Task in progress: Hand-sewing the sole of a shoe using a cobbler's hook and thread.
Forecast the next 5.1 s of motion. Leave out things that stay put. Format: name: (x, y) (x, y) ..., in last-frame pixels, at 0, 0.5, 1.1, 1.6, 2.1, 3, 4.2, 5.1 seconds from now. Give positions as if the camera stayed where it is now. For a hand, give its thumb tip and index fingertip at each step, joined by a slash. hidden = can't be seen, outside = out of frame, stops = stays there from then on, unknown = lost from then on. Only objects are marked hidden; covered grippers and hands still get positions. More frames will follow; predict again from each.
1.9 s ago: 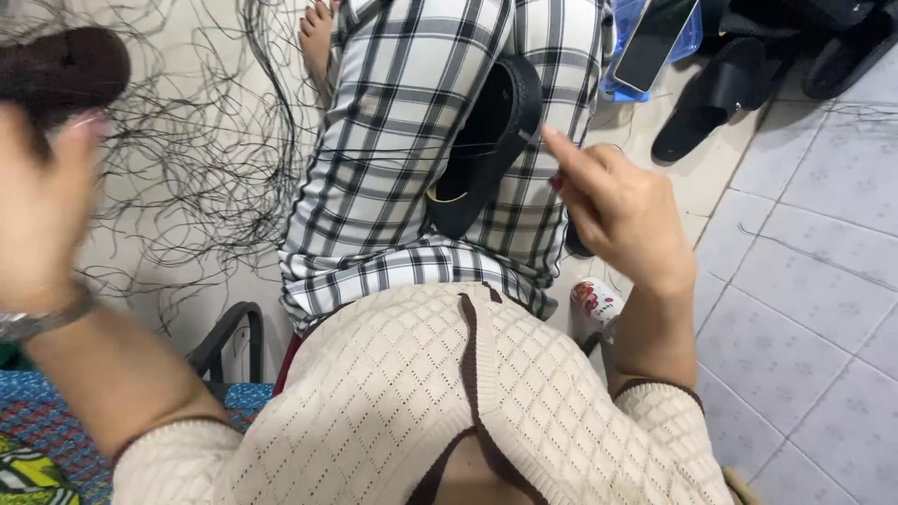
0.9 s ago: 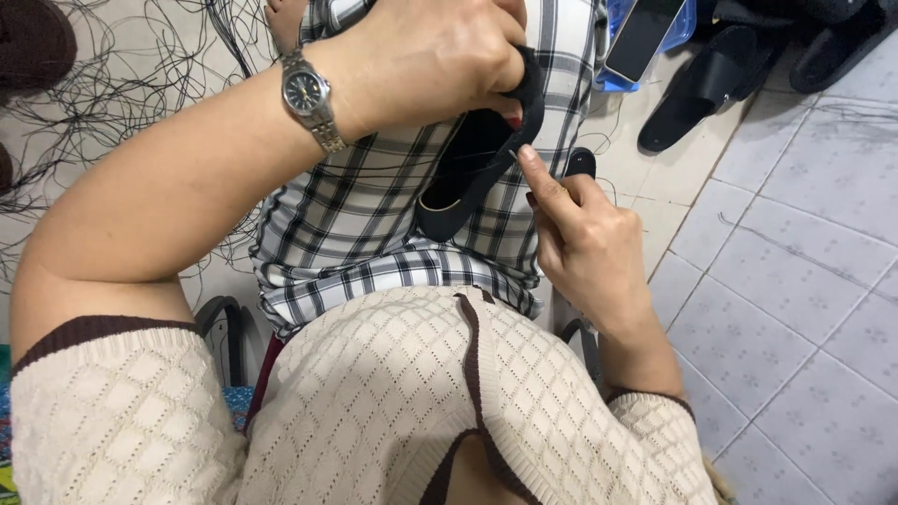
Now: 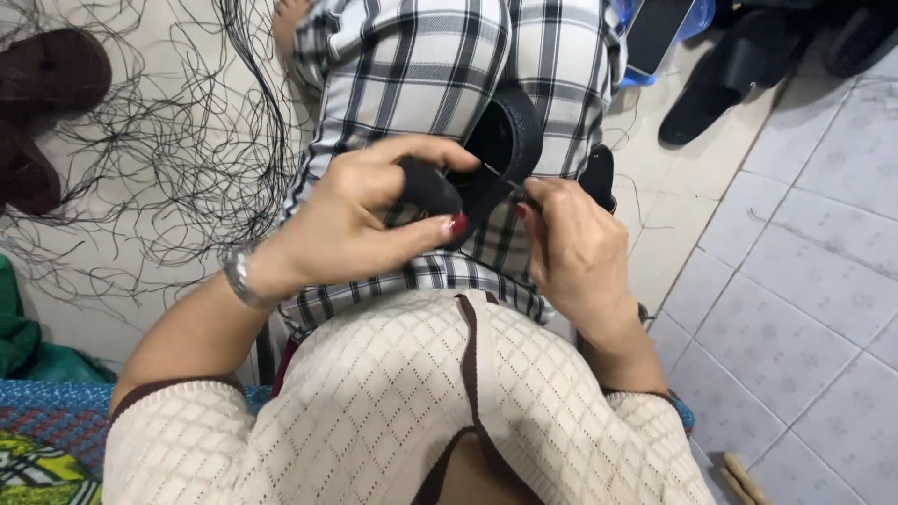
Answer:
wooden-handled cobbler's hook: (528, 196) (521, 205) (561, 238) (563, 234) (830, 295) (540, 220) (553, 201) (521, 194)
black sewing thread: (474, 171) (485, 200) (505, 215) (487, 229) (618, 239) (490, 189) (469, 168) (392, 178)
left hand: (452, 226)/(443, 220) (460, 222)/(475, 202) (473, 198)/(477, 154) (444, 196)/(446, 201) unknown
right hand: (534, 200)/(533, 192) (562, 214)/(518, 198) (520, 228)/(521, 220) (540, 235)/(518, 222) (883, 279)/(865, 285) (503, 195)/(506, 207) (562, 208)/(518, 167) (523, 203)/(531, 187)

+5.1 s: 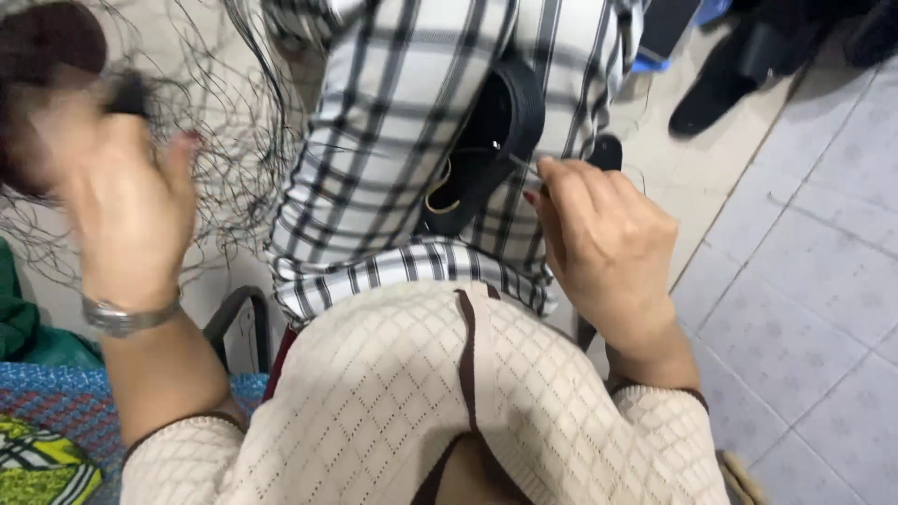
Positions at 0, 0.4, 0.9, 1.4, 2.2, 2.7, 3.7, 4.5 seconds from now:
black slide sandal: (488, 146) (488, 146) (488, 146) (507, 133) (483, 138) (470, 149) (518, 94) (518, 94)
wooden-handled cobbler's hook: (533, 168) (542, 169) (551, 179) (603, 198) (688, 223) (655, 206) (584, 168) (590, 164)
black sewing thread: (393, 151) (475, 145) (496, 162) (531, 177) (550, 161) (541, 152) (524, 136) hidden
left hand: (210, 129)/(184, 145) (455, 181)/(418, 178) (472, 181)/(442, 192) (487, 168)/(491, 124) (320, 84)/(289, 78) (445, 244)/(420, 247) (507, 100)/(459, 129) unknown
right hand: (535, 178)/(544, 161) (543, 178)/(552, 170) (596, 192)/(538, 165) (554, 207)/(557, 197) (733, 243)/(682, 194) (502, 107)/(550, 35) (541, 141)/(541, 159) (579, 167)/(556, 139)

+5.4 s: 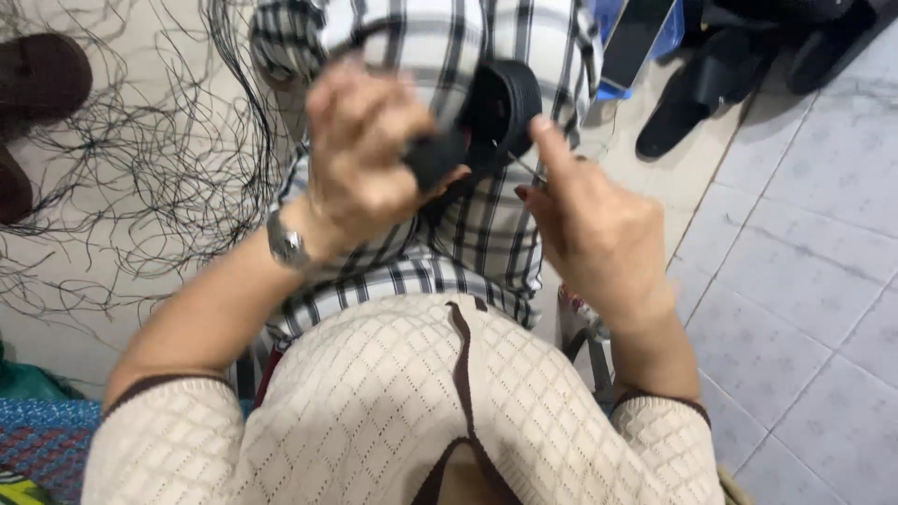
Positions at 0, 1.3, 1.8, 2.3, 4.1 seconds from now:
wooden-handled cobbler's hook: (540, 177) (591, 210) (597, 197) (824, 237) (537, 201)
black sewing thread: (484, 157) (528, 188) (517, 189) (651, 181) (448, 156)
left hand: (468, 167)/(427, 111) (483, 164)/(485, 117) (455, 148)/(484, 120) (18, 24)/outside (110, 46)/(79, 79)
right hand: (522, 174)/(535, 118) (529, 238)/(555, 186) (565, 196)/(549, 198) (852, 210)/(859, 218) (537, 208)/(526, 178)

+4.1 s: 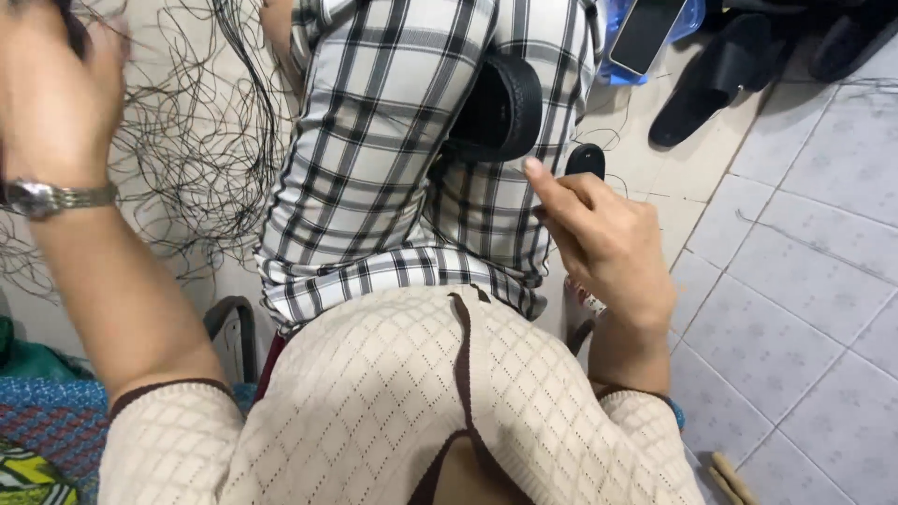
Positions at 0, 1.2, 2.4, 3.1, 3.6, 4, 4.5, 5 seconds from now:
black slide sandal: (495, 112) (511, 101) (517, 117) (506, 113) (502, 105) (502, 105) (511, 106) (499, 108)
wooden-handled cobbler's hook: (547, 189) (522, 156) (582, 220) (554, 227) (852, 265) (564, 200) (572, 239) (567, 177)
black sewing thread: (456, 143) hidden (521, 184) (483, 198) (658, 195) (510, 163) (508, 198) hidden
left hand: (110, 22)/(79, 56) (497, 144)/(474, 74) (478, 152)/(494, 109) (450, 162)/(442, 173) outside/(40, 84) (483, 141)/(444, 150) (496, 152)/(456, 131) unknown
right hand: (546, 197)/(536, 165) (524, 171)/(519, 141) (536, 225)/(551, 184) (518, 227)/(500, 202) (849, 234)/(888, 247) (522, 181)/(530, 200) (521, 228)/(515, 227) (556, 179)/(535, 152)

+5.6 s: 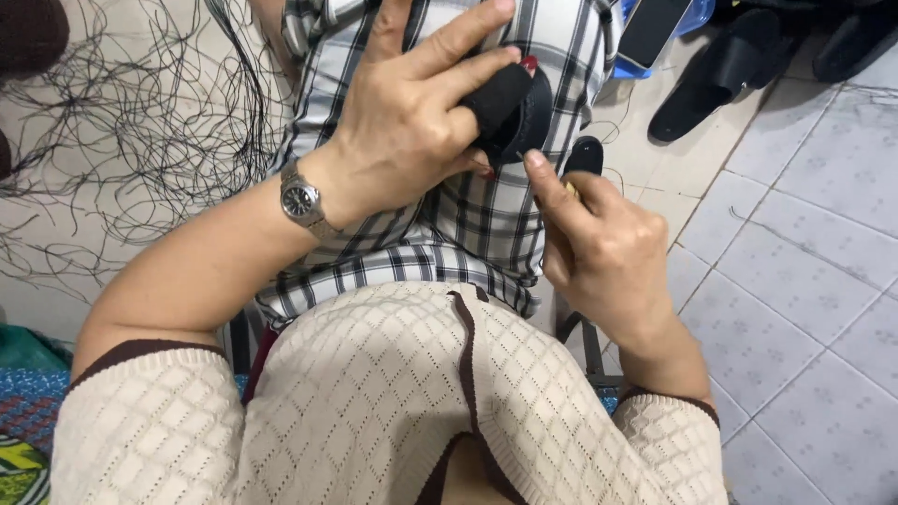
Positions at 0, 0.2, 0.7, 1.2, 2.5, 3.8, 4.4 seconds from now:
black slide sandal: (516, 118) (511, 120) (509, 136) (509, 136) (509, 136) (509, 136) (520, 135)
wooden-handled cobbler's hook: (561, 184) (535, 175) (548, 196) (529, 191) (846, 301) (556, 207) (569, 206)
black sewing thread: hidden hidden (465, 171) (507, 190) (672, 234) hidden hidden
left hand: (532, 162)/(468, 117) (509, 159)/(481, 103) (443, 197)/(397, 204) (484, 204)/(484, 192) outside/(8, 6) unknown
right hand: (569, 209)/(533, 160) (543, 187)/(525, 167) (559, 205)/(502, 157) (563, 212)/(536, 186) (843, 264)/(839, 276) (560, 224)/(547, 196) (572, 231)/(535, 173)

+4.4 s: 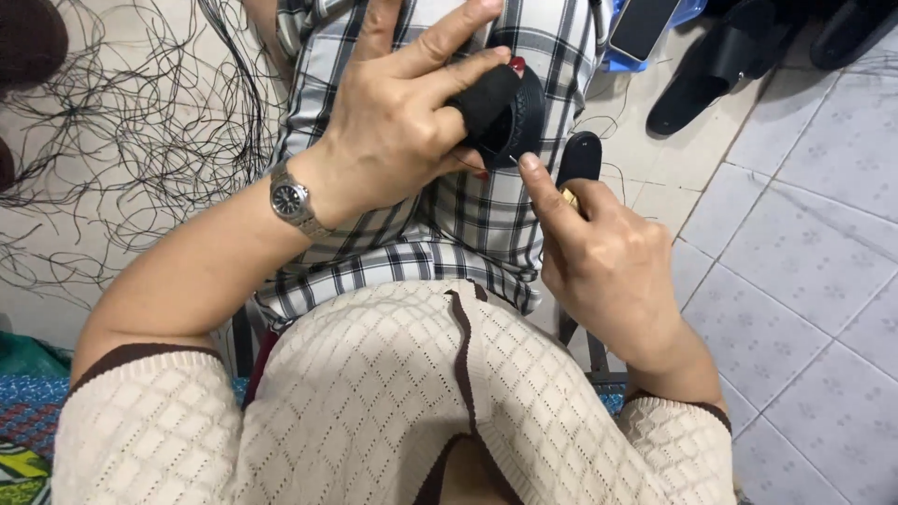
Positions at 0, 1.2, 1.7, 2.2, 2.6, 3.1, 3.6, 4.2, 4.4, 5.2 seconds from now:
black slide sandal: (512, 119) (508, 145) (506, 144) (500, 137) (500, 137) (500, 137) (500, 128) stops
wooden-handled cobbler's hook: (564, 194) (581, 258) (584, 231) (766, 295) (530, 246) (571, 196) (551, 203) (602, 212) (601, 187) (552, 204)
black sewing thread: hidden (518, 218) (514, 217) (616, 226) (483, 193) (507, 179) (484, 186) (524, 196) (512, 191) (449, 147)
left hand: (515, 166)/(460, 122) (480, 184)/(472, 176) (475, 190)/(469, 183) (155, 40)/(115, 8) (459, 179)/(431, 181) (480, 154)/(442, 171) (459, 170)/(439, 186) (484, 185)/(435, 197) (472, 169)/(432, 185) (100, 36)/(67, 76)
right hand: (568, 220)/(529, 161) (549, 256)/(556, 212) (550, 235)/(543, 226) (765, 250)/(782, 283) (501, 219)/(505, 205) (536, 175)/(537, 171) (499, 192)/(524, 141) (562, 194)/(555, 210) (571, 170)/(559, 182) (559, 220)/(539, 189)

